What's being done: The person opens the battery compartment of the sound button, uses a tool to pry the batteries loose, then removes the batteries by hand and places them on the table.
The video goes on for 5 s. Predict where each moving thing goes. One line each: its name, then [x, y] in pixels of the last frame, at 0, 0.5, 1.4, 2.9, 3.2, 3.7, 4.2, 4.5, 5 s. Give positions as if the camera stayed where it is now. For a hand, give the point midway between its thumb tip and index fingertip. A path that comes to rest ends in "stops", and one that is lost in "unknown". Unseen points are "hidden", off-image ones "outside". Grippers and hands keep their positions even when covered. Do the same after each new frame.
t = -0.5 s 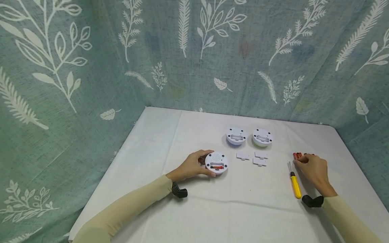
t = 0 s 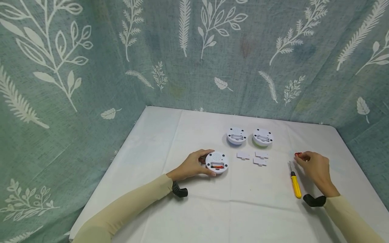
red battery: [218, 167] [218, 167] [218, 167] [219, 166] [225, 162] [246, 153] [274, 152] [287, 153] [295, 157]
right hand: [288, 158] [266, 154] [225, 161] [214, 167] [221, 163] [243, 157] [270, 157] [283, 158] [291, 162]

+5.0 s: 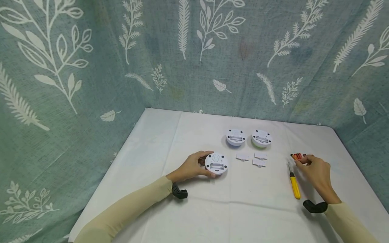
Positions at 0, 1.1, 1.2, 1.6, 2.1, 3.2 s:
round white sound button: [216, 163] [216, 163] [216, 164] [217, 164] [216, 163] [214, 142]
left hand: [207, 163] [207, 163] [207, 163] [207, 163] [207, 162] [203, 142]
right hand: [290, 163] [285, 162] [281, 161] [251, 163] [221, 170] [214, 145]

